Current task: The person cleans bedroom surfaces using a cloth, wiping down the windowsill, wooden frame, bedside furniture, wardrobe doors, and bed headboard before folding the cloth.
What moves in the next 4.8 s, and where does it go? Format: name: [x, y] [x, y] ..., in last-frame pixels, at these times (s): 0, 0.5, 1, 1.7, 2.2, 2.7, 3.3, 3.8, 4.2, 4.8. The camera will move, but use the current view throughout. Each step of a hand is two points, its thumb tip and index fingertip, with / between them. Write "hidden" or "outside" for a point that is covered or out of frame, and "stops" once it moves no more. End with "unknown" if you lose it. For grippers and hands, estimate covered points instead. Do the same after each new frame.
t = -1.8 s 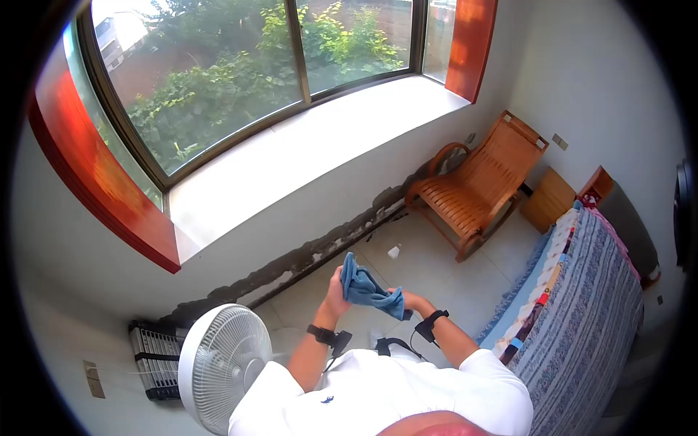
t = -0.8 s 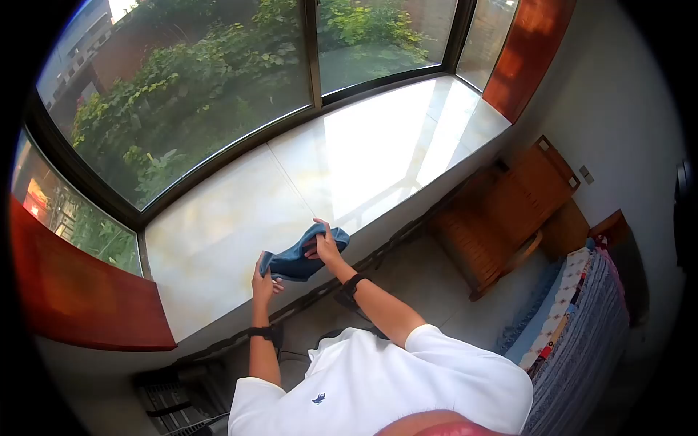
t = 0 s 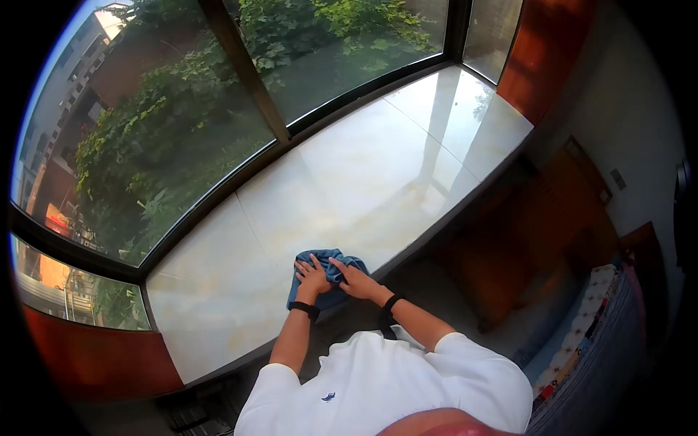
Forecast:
blue cleaning cloth: [329, 272] [390, 240] [369, 264] [404, 205] [413, 173] [391, 182] [333, 251] [369, 226] [290, 285] [218, 338]
left hand: [337, 280]/[310, 252] [382, 243]/[384, 205] [363, 291]/[360, 261] [403, 225]/[394, 197] [414, 183]/[408, 163] [395, 182]/[389, 165] [326, 255]/[318, 238] [368, 247]/[360, 230] [287, 306]/[276, 292] [219, 356]/[219, 356]
right hand: [343, 280]/[333, 256] [406, 248]/[403, 217] [367, 287]/[371, 273] [403, 215]/[406, 207] [407, 181]/[414, 170] [392, 185]/[395, 172] [365, 251]/[348, 242] [383, 230]/[375, 216] [296, 301]/[290, 278] [223, 344]/[212, 334]

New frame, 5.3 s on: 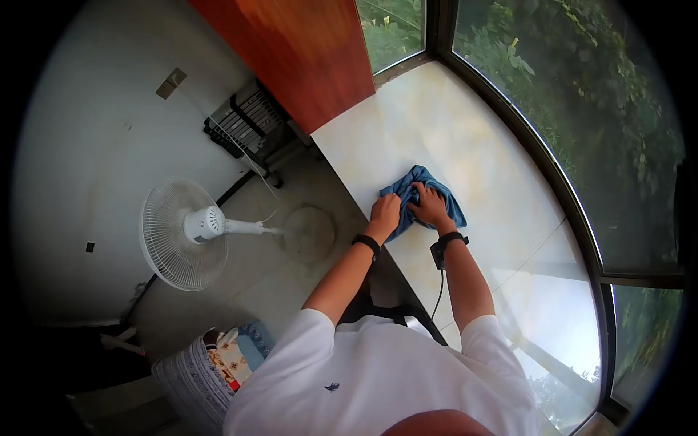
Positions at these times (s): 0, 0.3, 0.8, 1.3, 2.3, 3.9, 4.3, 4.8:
blue cleaning cloth: [414, 194] [411, 176] [248, 52] [280, 54] [314, 56] outside outside [388, 17]
left hand: [396, 203]/[394, 199] [395, 189]/[392, 180] [251, 65]/[237, 52] [275, 69]/[254, 56] [294, 71]/[301, 66] [227, 38]/[205, 48] [219, 46]/[206, 55] [222, 41]/[209, 51]
right hand: [409, 202]/[414, 182] [408, 183]/[411, 163] [259, 55]/[264, 25] [288, 65]/[297, 46] [314, 71]/[321, 51] outside outside [376, 17]/[379, 12]

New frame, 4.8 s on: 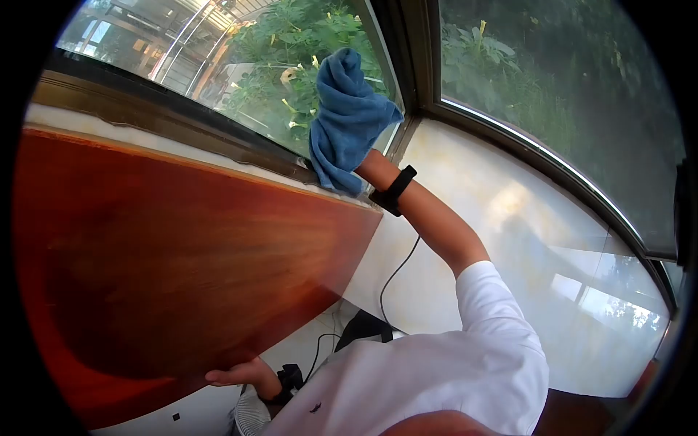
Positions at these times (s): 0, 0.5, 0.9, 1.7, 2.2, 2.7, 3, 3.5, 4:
blue cleaning cloth: [347, 118] [395, 151] [337, 157] [360, 173] [406, 150] [411, 129] [395, 122] [257, 97] outside
left hand: [202, 372]/[186, 347] [199, 372]/[185, 345] [203, 373]/[179, 349] [390, 223]/[393, 203] [379, 144]/[394, 140] [400, 133]/[398, 134] [406, 134]/[400, 128] [331, 110]/[285, 73] unknown
right hand: [332, 131]/[328, 113] [375, 136]/[384, 126] [315, 177]/[307, 159] [340, 188]/[334, 179] [386, 157]/[383, 150] [391, 142]/[388, 137] [383, 141]/[377, 131] [285, 150]/[262, 109] [205, 28]/outside

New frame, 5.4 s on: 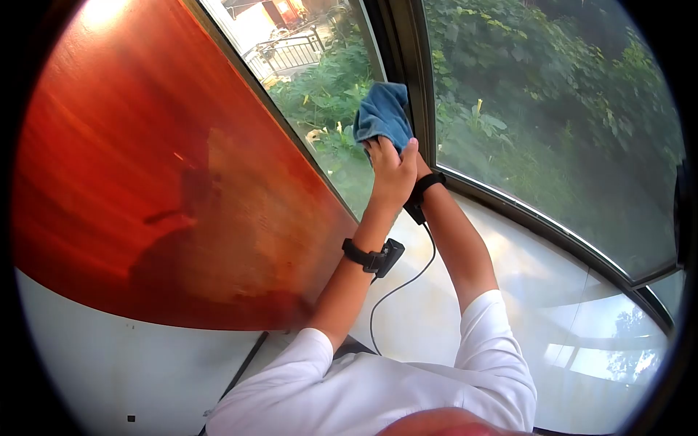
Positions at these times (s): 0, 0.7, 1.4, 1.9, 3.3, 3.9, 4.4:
blue cleaning cloth: [383, 116] [406, 204] [451, 310] [489, 335] [530, 398] outside outside
left hand: [409, 137]/[388, 119] [435, 206]/[422, 195] [451, 314]/[445, 303] [492, 342]/[489, 323] [526, 401]/[533, 387] outside outside
right hand: [366, 126]/[361, 106] [415, 209]/[419, 203] [425, 328]/[436, 316] [464, 362]/[469, 361] [508, 408]/[507, 406] outside outside

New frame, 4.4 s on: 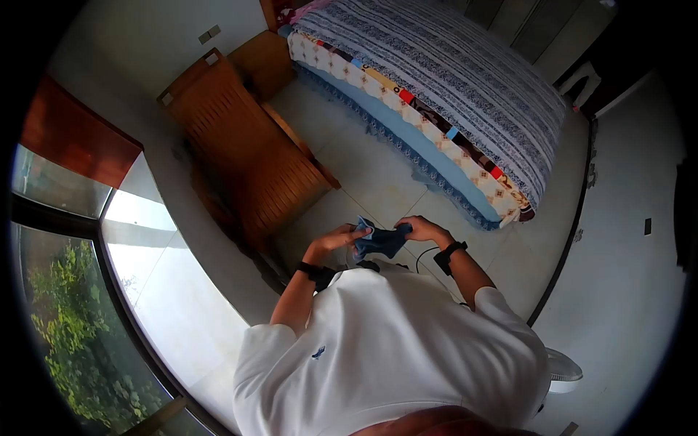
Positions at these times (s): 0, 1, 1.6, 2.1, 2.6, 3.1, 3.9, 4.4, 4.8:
blue cleaning cloth: [380, 240] [382, 154] [374, 69] [344, 25] outside outside outside outside outside
left hand: [368, 227]/[365, 239] [360, 135]/[359, 150] [347, 89]/[348, 93] [334, 42]/[330, 43] outside outside outside outside outside
right hand: [404, 235]/[394, 224] [416, 155]/[417, 151] [390, 37]/[386, 38] [361, 8]/[357, 8] outside outside outside outside outside

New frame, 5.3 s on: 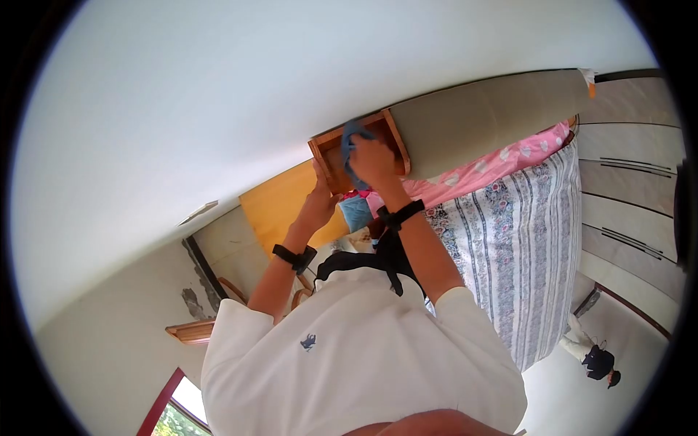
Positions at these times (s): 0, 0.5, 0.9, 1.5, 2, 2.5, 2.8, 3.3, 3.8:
blue cleaning cloth: [351, 148] [345, 152] [318, 165] [325, 181] [326, 201] [329, 174] [325, 157] [354, 182] hidden
left hand: [338, 194]/[313, 157] [337, 193]/[309, 158] [345, 205]/[329, 194] [330, 201]/[331, 196] [314, 206]/[319, 201] [332, 189]/[327, 169] [323, 186]/[317, 162] [353, 162]/[361, 155] [362, 159]/[368, 157]
right hand: [357, 147]/[358, 138] [346, 141]/[350, 134] [317, 176]/[320, 169] [323, 175]/[338, 165] [328, 203]/[340, 191] [335, 186]/[342, 173] [328, 171]/[332, 155] [355, 186]/[359, 172] [358, 150]/[359, 138]

